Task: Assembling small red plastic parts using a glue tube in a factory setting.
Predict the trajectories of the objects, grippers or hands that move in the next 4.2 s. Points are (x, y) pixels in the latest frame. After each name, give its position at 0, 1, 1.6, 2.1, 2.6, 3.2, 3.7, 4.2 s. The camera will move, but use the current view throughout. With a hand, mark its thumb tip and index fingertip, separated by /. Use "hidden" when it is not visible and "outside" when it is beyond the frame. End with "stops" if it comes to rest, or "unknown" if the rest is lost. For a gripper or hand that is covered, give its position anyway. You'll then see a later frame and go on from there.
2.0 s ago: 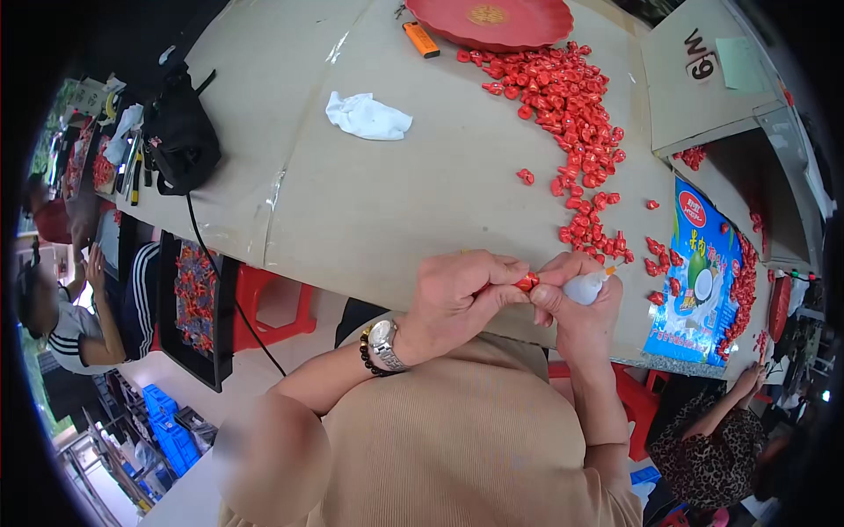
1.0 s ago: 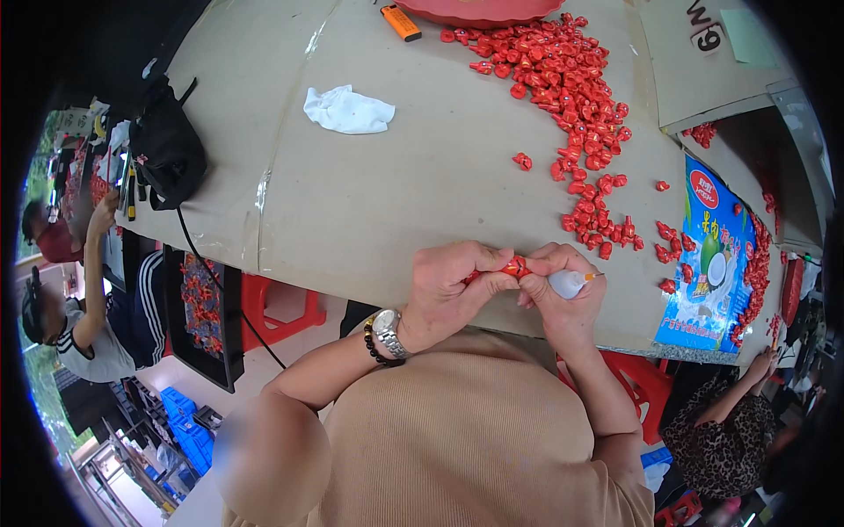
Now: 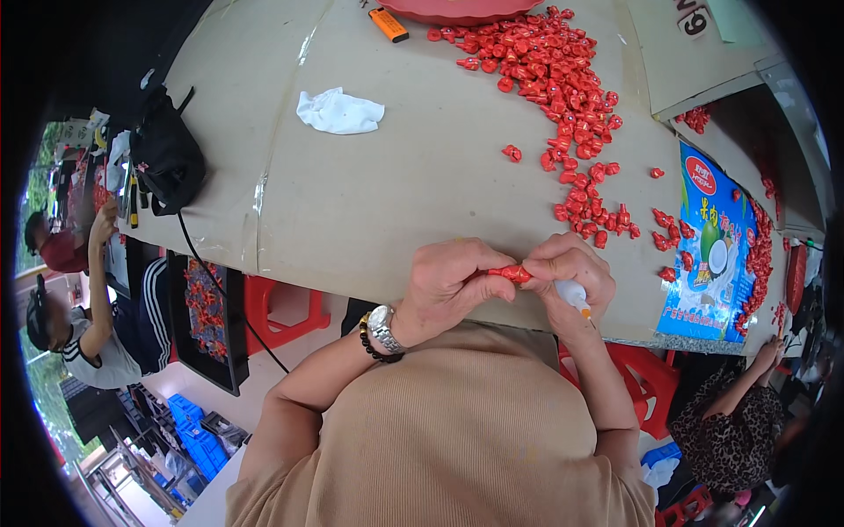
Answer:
small white glue bottle with orange nozzle: (572, 294) (579, 274) (572, 287) (568, 288) (563, 283) (675, 259) (634, 244) (607, 265)
two-piece red plastic assembly: (513, 273) (522, 259) (520, 266) (519, 268) (512, 261) (650, 234) (640, 227) (622, 215)
pointed red plastic part: hidden hidden hidden hidden hidden (478, 244) (495, 235) (495, 242)
few small red plastic parts: (466, 262) (469, 272) (469, 269) (469, 267) (461, 269) (450, 293) (459, 298) (460, 296)
left hand: (516, 297)/(508, 268) (513, 271)/(510, 251) (506, 270)/(504, 271) (507, 268)/(510, 267) (502, 268)/(500, 255) (487, 248)/(503, 236) (487, 226)/(520, 211) (483, 238)/(499, 246)
right hand: (517, 275)/(530, 265) (526, 262)/(540, 252) (523, 267)/(532, 259) (522, 269)/(530, 262) (515, 270)/(529, 260) (662, 248)/(672, 240) (616, 257)/(630, 216) (597, 283)/(625, 259)

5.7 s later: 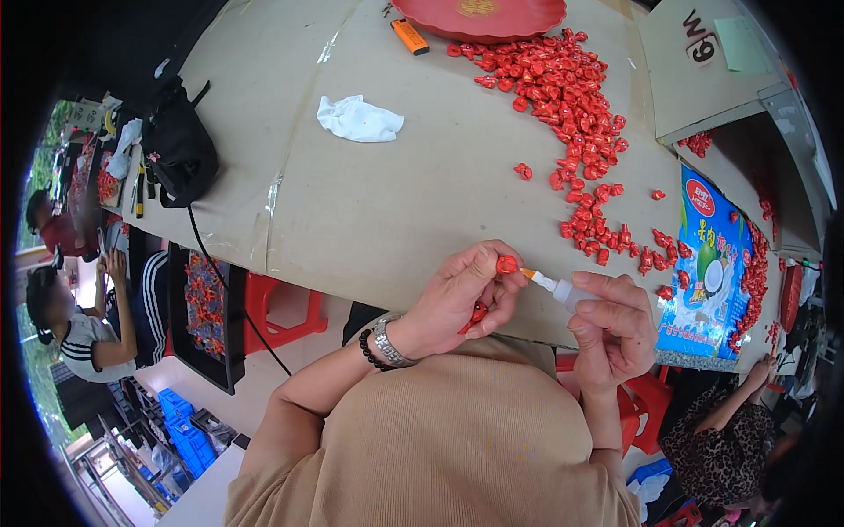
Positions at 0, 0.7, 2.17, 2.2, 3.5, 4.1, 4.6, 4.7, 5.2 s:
small white glue bottle with orange nozzle: (570, 294) (572, 290) (574, 288) (573, 288) (581, 292) (583, 283) (582, 288) stops
few small red plastic parts: (475, 316) (476, 315) hidden hidden hidden hidden (467, 280) stops
left hand: (486, 241)/(516, 281) (487, 240)/(516, 282) (507, 267)/(514, 265) (507, 267)/(513, 265) (504, 278)/(494, 256) (498, 266)/(503, 260) (508, 275)/(512, 266) (508, 278)/(512, 269) (507, 285)/(509, 272)
right hand: (565, 315)/(587, 307) (570, 308)/(591, 304) (579, 308)/(595, 303) (579, 309)/(596, 303) (589, 309)/(604, 298) (589, 294)/(603, 282) (589, 302)/(604, 288) stops

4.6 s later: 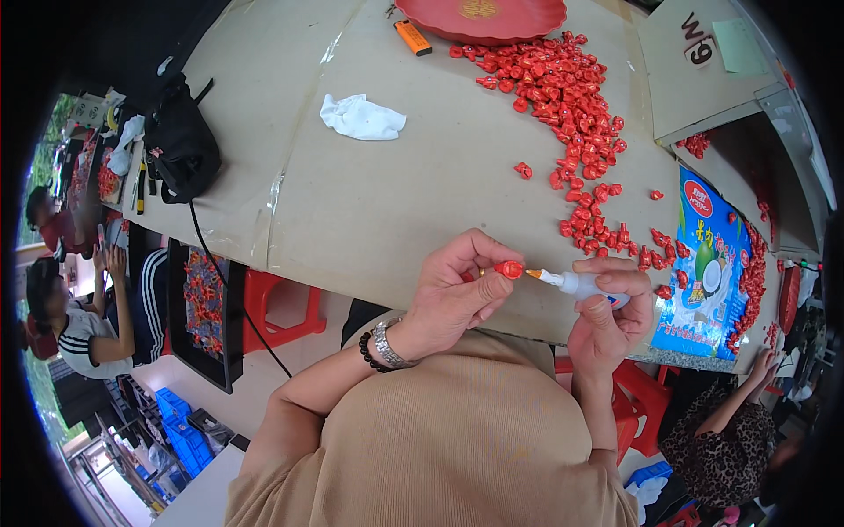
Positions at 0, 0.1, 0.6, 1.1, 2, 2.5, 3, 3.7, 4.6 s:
small white glue bottle with orange nozzle: (582, 285) (582, 285) (584, 286) (582, 286) (580, 284) (584, 286) (587, 287) (575, 285) (633, 257)
pointed red plastic part: (510, 269) (510, 271) (509, 273) (508, 270) (508, 270) (507, 271) (500, 263) (495, 259) (493, 250)
few small red plastic parts: (468, 277) (468, 277) (466, 279) (465, 275) (464, 275) (463, 275) (458, 271) (453, 267) hidden
left hand: (508, 271)/(512, 263) (509, 274)/(512, 266) (508, 281)/(509, 268) (508, 279)/(506, 263) (508, 281)/(506, 264) (506, 283)/(503, 264) (502, 278)/(494, 256) (499, 274)/(482, 253) (491, 261)/(487, 249)

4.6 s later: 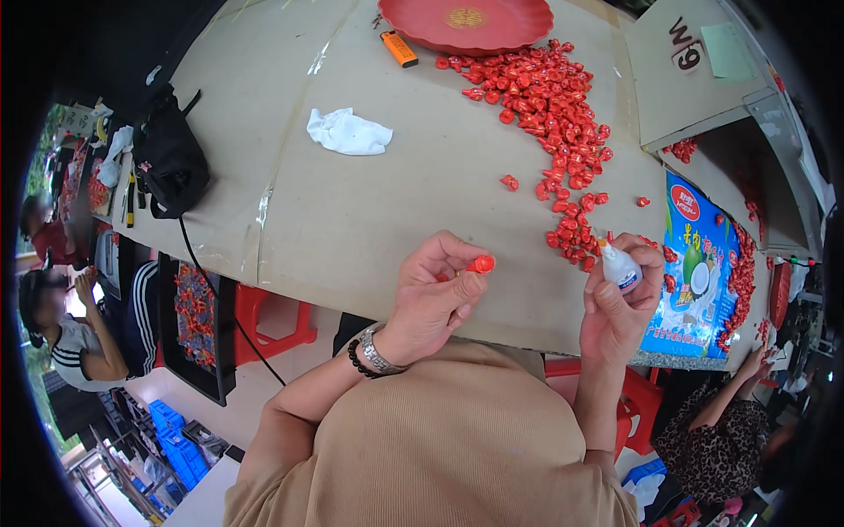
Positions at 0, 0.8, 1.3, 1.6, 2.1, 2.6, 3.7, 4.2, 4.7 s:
small white glue bottle with orange nozzle: (620, 267) (531, 179) (563, 213) (587, 257) (571, 264) (587, 287) (578, 309) (575, 294) (570, 301)
pointed red plastic part: (481, 263) (481, 269) (481, 266) (482, 264) (490, 265) (499, 273) (509, 294) stops
round red plastic part: (509, 182) hidden hidden (529, 250) (518, 262) (526, 272) (523, 297) (528, 288) (522, 288)
left hand: (480, 275)/(475, 263) (474, 275)/(476, 269) (475, 272)/(479, 262) (473, 268)/(481, 258) (481, 269)/(489, 261) (498, 279)/(501, 270) (505, 302)/(504, 300) (511, 299)/(504, 288) (502, 288)/(501, 286)
right hand: (605, 288)/(632, 250) (524, 184)/(526, 169) (525, 213)/(526, 199) (536, 246)/(542, 240) (529, 260)/(536, 254) (532, 273)/(541, 265) (521, 295)/(535, 292) (521, 291)/(535, 283) (517, 289)/(530, 279)

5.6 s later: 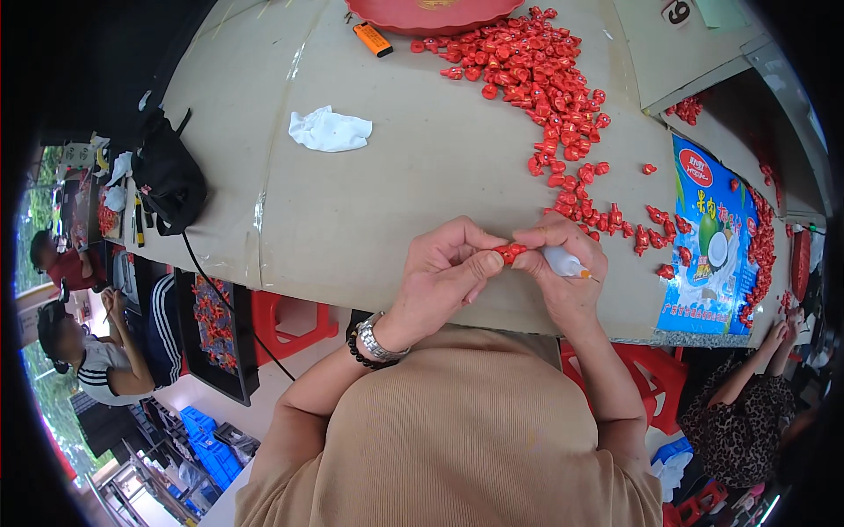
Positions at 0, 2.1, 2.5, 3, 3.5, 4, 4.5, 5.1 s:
small white glue bottle with orange nozzle: (564, 262) (500, 252) (510, 255) (544, 255) (620, 283) (615, 264) (639, 279) (638, 279)
pointed red plastic part: (505, 253) (470, 228) (472, 235) hidden hidden hidden hidden hidden
few small red plastic parts: hidden hidden hidden (476, 235) (456, 231) (452, 233) (449, 231) hidden
left hand: (498, 253)/(501, 253) (467, 226)/(475, 220) (478, 237)/(488, 227) (474, 227)/(486, 231) (460, 231)/(468, 233) (453, 232)/(462, 235) (447, 225)/(455, 233) (443, 217)/(451, 231)
right hand: (511, 257)/(523, 243) (500, 246)/(513, 241) (500, 255)/(503, 243) (534, 253)/(535, 237) (618, 276)/(625, 262) (612, 254)/(618, 249) (643, 294)/(658, 253) (786, 313)/(790, 318)

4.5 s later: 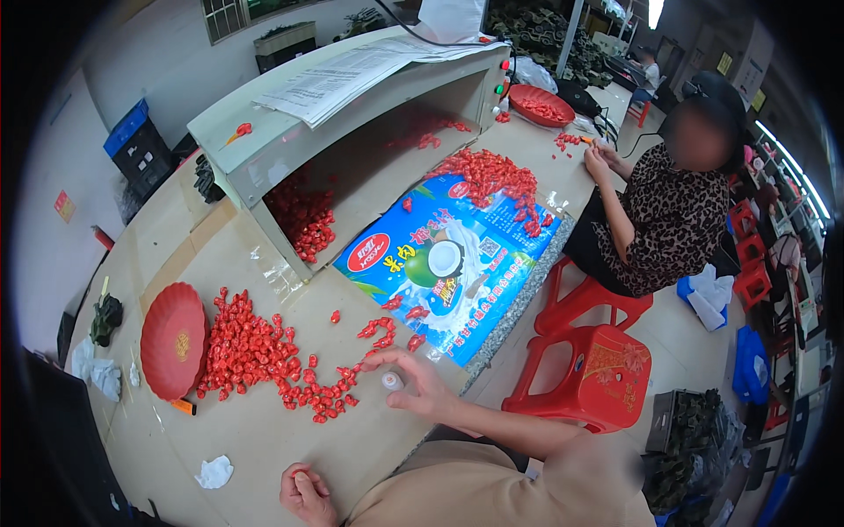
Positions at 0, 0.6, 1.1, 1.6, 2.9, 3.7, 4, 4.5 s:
left hand: (295, 471)/(306, 468) (287, 471)/(302, 470) (289, 473)/(303, 471) (301, 473)/(310, 471) (306, 474)/(313, 470) (308, 475)/(315, 471) (306, 472)/(315, 467) (313, 462)/(316, 456)
right hand: (384, 400)/(374, 363) (548, 168)/(558, 160) (560, 200)/(567, 194) (561, 202)/(567, 195) (562, 202)/(567, 197) (546, 231)/(550, 223) (519, 244)/(522, 217) (497, 242)/(500, 228)

